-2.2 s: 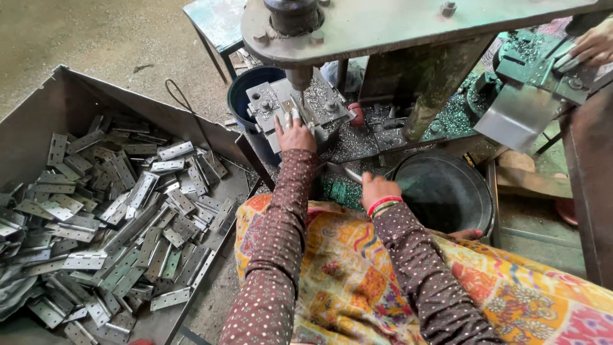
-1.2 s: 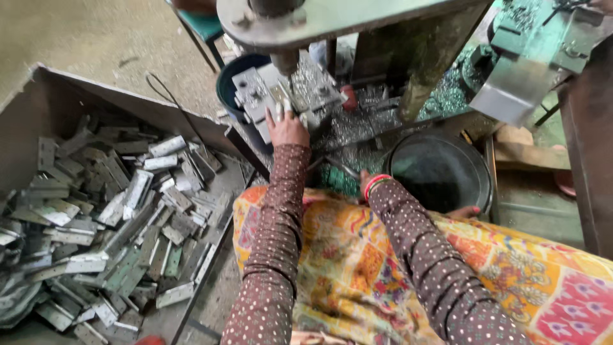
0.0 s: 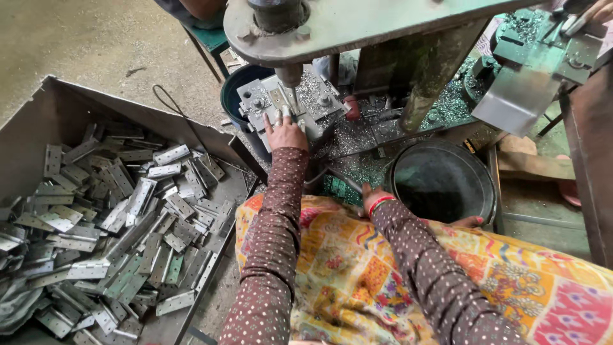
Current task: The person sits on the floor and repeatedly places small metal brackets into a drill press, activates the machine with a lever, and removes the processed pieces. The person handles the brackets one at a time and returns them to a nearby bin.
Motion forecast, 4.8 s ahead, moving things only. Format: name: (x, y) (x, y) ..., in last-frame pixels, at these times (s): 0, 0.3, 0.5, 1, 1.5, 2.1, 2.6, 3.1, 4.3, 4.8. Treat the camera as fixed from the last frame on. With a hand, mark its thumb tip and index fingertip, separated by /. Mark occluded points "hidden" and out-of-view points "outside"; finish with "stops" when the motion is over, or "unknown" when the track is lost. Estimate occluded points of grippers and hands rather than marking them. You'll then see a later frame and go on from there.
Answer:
metal drill press lever: (349, 181) (349, 169) (349, 178) (348, 162) (350, 159) (350, 153) (352, 154) (352, 161) (348, 168) (348, 176)
steel hinge bracket: (281, 100) (284, 94) (280, 86) (281, 90) (281, 90) (281, 90) (281, 90) (281, 90) (281, 90) (275, 89)
steel hinge bracket: (172, 267) (172, 267) (172, 267) (172, 267) (172, 267) (172, 267) (173, 256) (174, 240) (296, 120) (291, 117)
left hand: (298, 125)/(295, 123) (300, 129)/(297, 127) (299, 116)/(294, 113) (251, 178)/(283, 159) (200, 235)/(241, 199) (219, 234)/(204, 228) (168, 262)/(154, 256) (200, 229)/(186, 217) (306, 138)/(302, 138) (306, 132)/(302, 131)
right hand: (361, 197)/(366, 178) (363, 194)/(370, 177) (365, 186)/(370, 183) (357, 178)/(368, 171) (363, 170)/(373, 166) (363, 166)/(376, 163) (366, 167)/(378, 164) (362, 174)/(373, 168) (362, 180)/(368, 176) (365, 202)/(370, 184)

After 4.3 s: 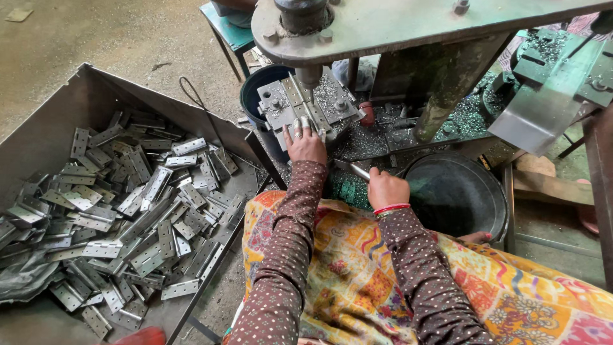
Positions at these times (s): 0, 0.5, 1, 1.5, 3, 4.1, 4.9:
metal drill press lever: (357, 170) (357, 178) (357, 183) (357, 185) (361, 169) (356, 166) (356, 183)
steel hinge bracket: (296, 91) (290, 86) (292, 85) (286, 80) hidden hidden hidden
steel hinge bracket: (308, 118) (304, 115) (304, 114) (299, 107) (298, 92) (288, 118) (308, 116)
left hand: (318, 137)/(314, 136) (317, 131)/(314, 129) (313, 136)/(309, 133) (314, 129)/(309, 131) (309, 120)/(308, 121) (282, 135)/(279, 116) (319, 132)/(314, 132)
right hand: (370, 182)/(376, 179) (372, 204)/(378, 187) (369, 212)/(374, 191) (374, 199)/(376, 192) (369, 190)/(378, 176) (374, 175)/(376, 175) (369, 210)/(376, 189)

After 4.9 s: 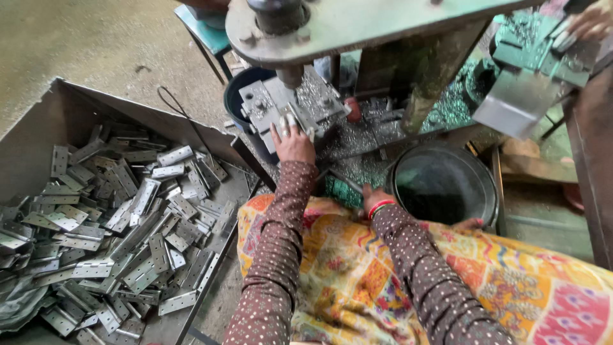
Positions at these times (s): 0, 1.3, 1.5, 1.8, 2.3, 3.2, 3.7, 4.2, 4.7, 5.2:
metal drill press lever: (349, 181) (349, 179) (350, 168) (353, 179) (349, 156) (350, 162) (347, 165) (346, 166) (348, 174) (350, 183)
steel hinge bracket: (296, 118) (281, 103) (286, 102) (280, 95) (285, 95) (285, 95) (285, 95) (285, 95) (279, 89) (279, 92)
steel hinge bracket: hidden hidden hidden hidden hidden (181, 187) (299, 127) (302, 125) (292, 113) (294, 118)
left hand: (308, 133)/(303, 134) (304, 126)/(296, 124) (303, 125)/(299, 124) (305, 124)/(299, 125) (199, 230)/(180, 222) (183, 196)/(178, 180) (301, 140)/(293, 120) (312, 145)/(308, 142) (311, 127)/(301, 140) (315, 137)/(304, 140)
right hand: (363, 207)/(368, 185) (364, 194)/(372, 187) (366, 191)/(373, 178) (367, 201)/(372, 187) (363, 169)/(375, 165) (360, 177)/(370, 169) (359, 179)/(367, 172) (359, 178)/(366, 173) (364, 199)/(370, 182) (368, 198)/(369, 186)

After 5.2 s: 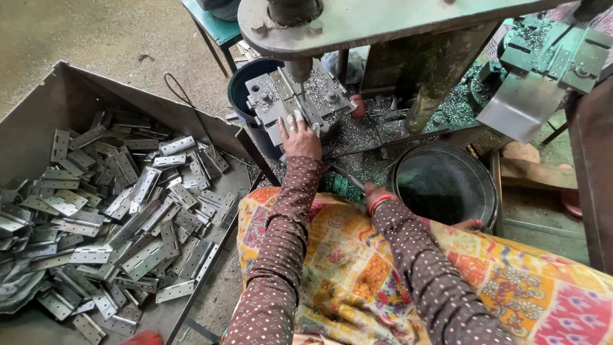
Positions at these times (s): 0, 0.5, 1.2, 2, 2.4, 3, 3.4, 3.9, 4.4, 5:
metal drill press lever: (351, 178) (352, 167) (353, 181) (353, 170) (353, 158) (352, 161) (352, 161) (351, 172) (351, 163) (351, 160)
steel hinge bracket: (299, 110) (295, 103) (288, 97) (287, 86) (318, 130) (288, 112) (302, 119) (303, 110) (297, 105) (292, 91)
left hand: (319, 131)/(308, 133) (309, 125)/(309, 124) (304, 115)/(300, 117) (300, 114)/(298, 119) (316, 144)/(316, 138) (296, 132)/(292, 114) (314, 144)/(305, 132) (308, 127)/(302, 126) (310, 126)/(307, 125) (302, 112)/(298, 105)
right hand: (368, 194)/(370, 182) (368, 185)/(374, 179) (368, 183)/(375, 186) (365, 192)/(372, 179) (371, 168)/(372, 168) (372, 168)/(373, 166) (371, 168)/(372, 169) (367, 185)/(369, 179) (368, 184)/(373, 173) (364, 184)/(372, 171)

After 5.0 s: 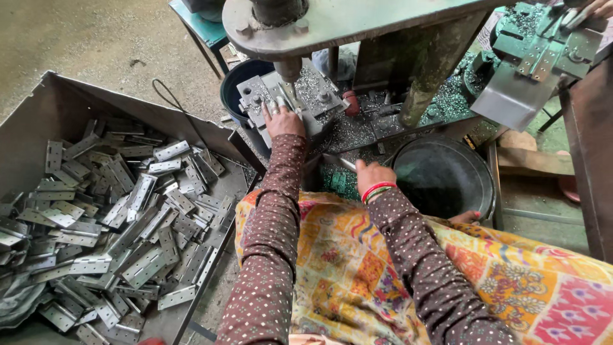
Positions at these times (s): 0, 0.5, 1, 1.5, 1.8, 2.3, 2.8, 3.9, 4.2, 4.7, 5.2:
steel hinge bracket: hidden hidden hidden (169, 234) (184, 223) (189, 208) (285, 121) (297, 118) (292, 112) (294, 116) (289, 113)
left hand: (293, 118)/(289, 112) (295, 125)/(293, 125) (278, 142)/(271, 136) (177, 246)/(157, 238) (179, 240)/(168, 228) (189, 220)/(180, 211) (280, 137)/(275, 120) (312, 142)/(303, 146) (302, 130)/(298, 136) (303, 138)/(299, 143) (302, 136)/(301, 141)
right hand: (359, 186)/(367, 173) (361, 185)/(367, 171) (365, 196)/(372, 178) (361, 164)/(373, 161) (358, 166)/(367, 161) (357, 172)/(366, 166) (359, 174)/(366, 170) (358, 176)/(365, 171) (362, 196)/(370, 177) (358, 185)/(372, 174) (366, 181)/(369, 174)

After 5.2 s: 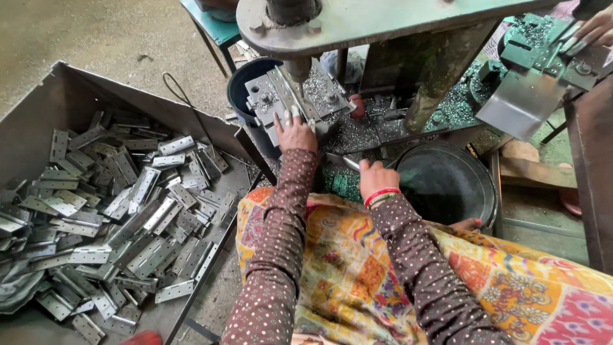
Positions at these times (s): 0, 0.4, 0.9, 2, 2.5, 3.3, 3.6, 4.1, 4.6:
steel hinge bracket: (295, 106) (291, 104) (285, 92) (314, 131) (294, 97) (301, 112) (299, 110) (292, 104) (294, 107)
left hand: (307, 131)/(305, 136) (303, 125)/(301, 128) (299, 126)/(299, 126) (315, 146)/(311, 131) (304, 107)/(300, 104) (307, 129)/(304, 132) stops
right hand: (368, 180)/(372, 173) (365, 194)/(370, 182) (362, 199)/(367, 184) (370, 167)/(369, 166) (369, 168)/(370, 167) (367, 168)/(368, 168) (368, 186)/(370, 182) (363, 186)/(371, 175) (361, 190)/(370, 172)

